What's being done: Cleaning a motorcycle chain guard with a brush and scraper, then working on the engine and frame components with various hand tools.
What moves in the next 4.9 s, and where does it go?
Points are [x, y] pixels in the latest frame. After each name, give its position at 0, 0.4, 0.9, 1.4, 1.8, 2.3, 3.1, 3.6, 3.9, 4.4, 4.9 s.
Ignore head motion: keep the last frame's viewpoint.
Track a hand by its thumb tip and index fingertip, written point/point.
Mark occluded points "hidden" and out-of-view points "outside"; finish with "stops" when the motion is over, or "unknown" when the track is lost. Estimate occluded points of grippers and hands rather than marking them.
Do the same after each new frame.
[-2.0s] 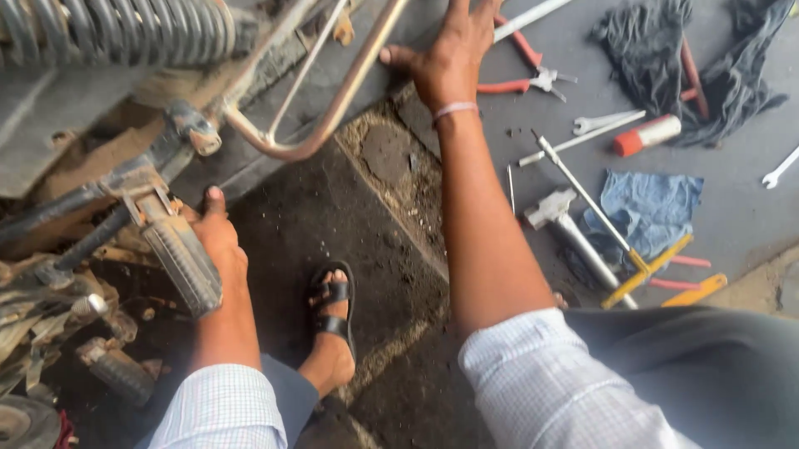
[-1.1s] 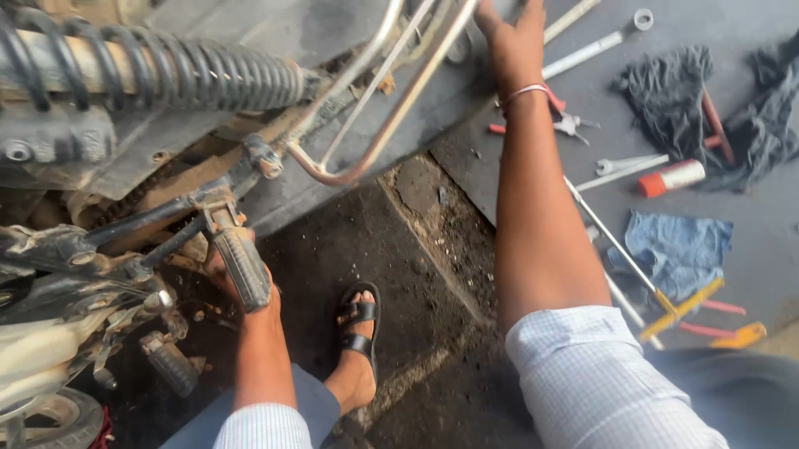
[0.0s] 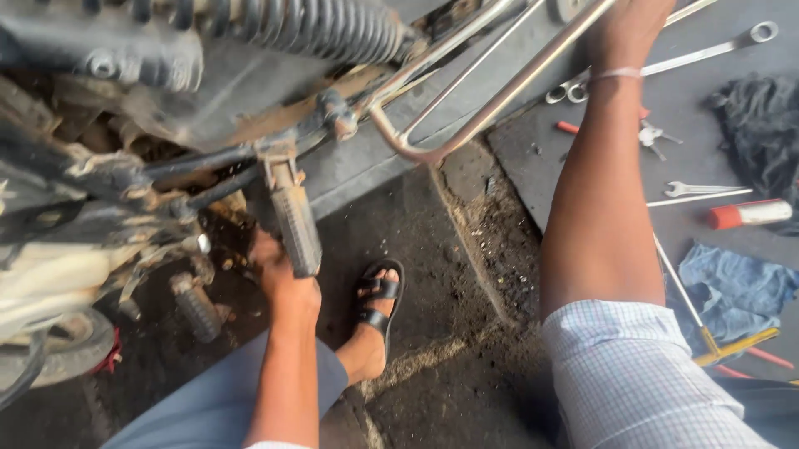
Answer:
dark grey motorcycle chain guard: [362, 106] [363, 107] [367, 87] [379, 96] [367, 109] [384, 85] stops
left hand: [302, 229]/[289, 213] [265, 233]/[244, 224] [180, 245]/[160, 228] [234, 125]/[200, 111] [227, 124]/[191, 88] [243, 118]/[175, 52] [242, 113]/[195, 69] [253, 116]/[208, 79] [251, 115]/[204, 75] [246, 112]/[197, 72] [242, 115]/[191, 70]
right hand: outside [543, 8]/outside [565, 33]/[581, 2] [617, 38]/[619, 25] [535, 90]/[581, 29] [542, 82]/[591, 19] [538, 45]/[603, 0] [539, 47]/[598, 3] [533, 44]/[591, 6] [532, 47]/[590, 7] [527, 52]/[592, 12]

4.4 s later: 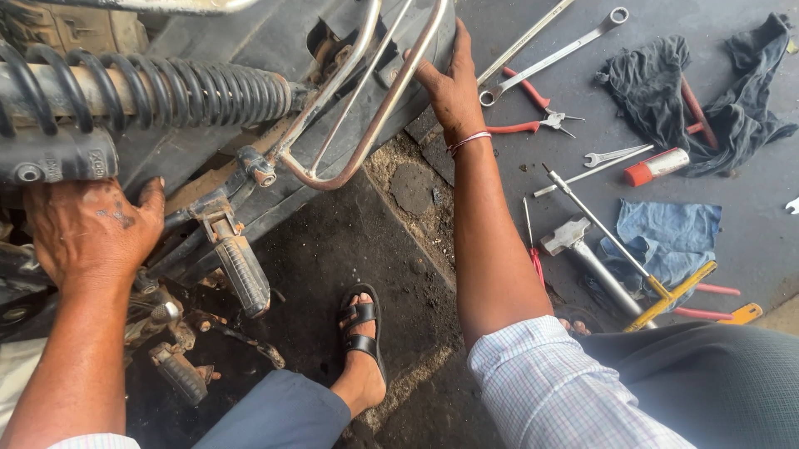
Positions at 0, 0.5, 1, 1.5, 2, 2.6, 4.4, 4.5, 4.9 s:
dark grey motorcycle chain guard: [275, 131] [273, 134] [273, 132] [274, 134] [276, 131] [276, 132] [250, 127] [252, 122] [253, 115]
left hand: [155, 190]/[94, 166] [151, 194]/[87, 166] [148, 195]/[89, 179] [153, 186]/[91, 154] [162, 181]/[106, 157] [158, 176]/[104, 150] [138, 157]/[121, 167] unknown
right hand: [405, 63]/[449, 14] [405, 67]/[454, 17] [411, 63]/[453, 16] [419, 65]/[458, 23] [432, 64]/[459, 32] [396, 44]/outside [346, 45]/[341, 17] [352, 61]/[345, 36] [333, 72]/[323, 50]

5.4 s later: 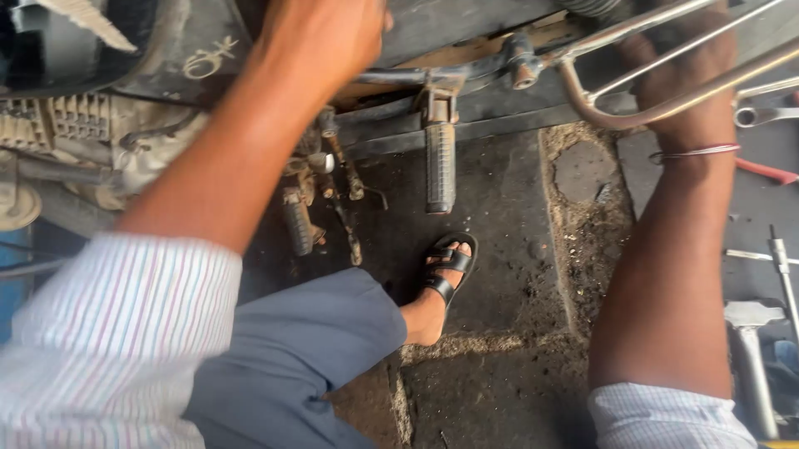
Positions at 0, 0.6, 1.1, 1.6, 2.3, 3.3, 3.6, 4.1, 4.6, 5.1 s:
dark grey motorcycle chain guard: [512, 44] [527, 15] [541, 26] [543, 56] [564, 53] [529, 44] [549, 37] [542, 48] [546, 64] [528, 65]
left hand: [387, 21]/[373, 8] [384, 137]/[346, 96] [394, 130]/[344, 96] [384, 155]/[324, 118] [480, 65]/[481, 13] [534, 46]/outside [525, 53]/outside [551, 45]/outside [499, 69]/outside [525, 64]/outside
right hand: [621, 47]/[644, 29] outside [678, 13]/outside [604, 73]/outside [609, 76]/[659, 10] [673, 35]/outside [704, 30]/outside [669, 52]/outside [678, 54]/outside [670, 53]/[761, 14]

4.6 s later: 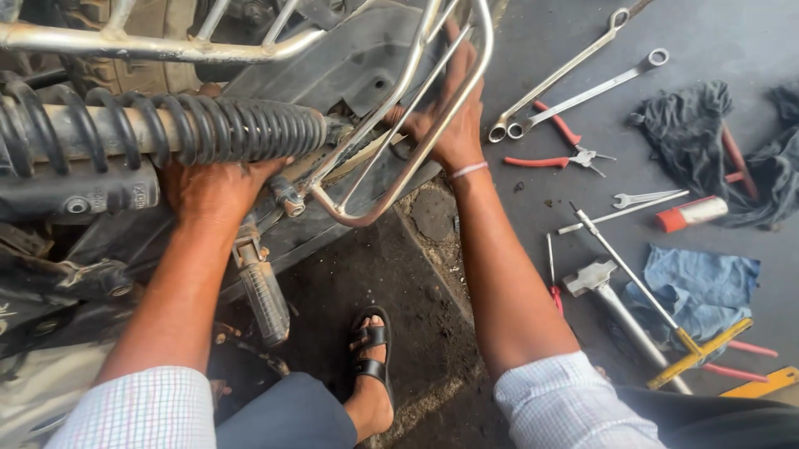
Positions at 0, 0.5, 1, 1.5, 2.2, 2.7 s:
dark grey motorcycle chain guard: [293, 162] [287, 165] [277, 155] [284, 150] stops
left hand: [276, 174]/[199, 107] [285, 166]/[210, 93] [256, 154]/[192, 123] [264, 159]/[183, 82] [268, 160]/[198, 82] [262, 159]/[188, 83]
right hand: [377, 113]/[448, 17] [387, 107]/[428, 55] [405, 108]/[443, 82] [382, 110]/[458, 67] [398, 112]/[455, 73] [412, 111]/[445, 91]

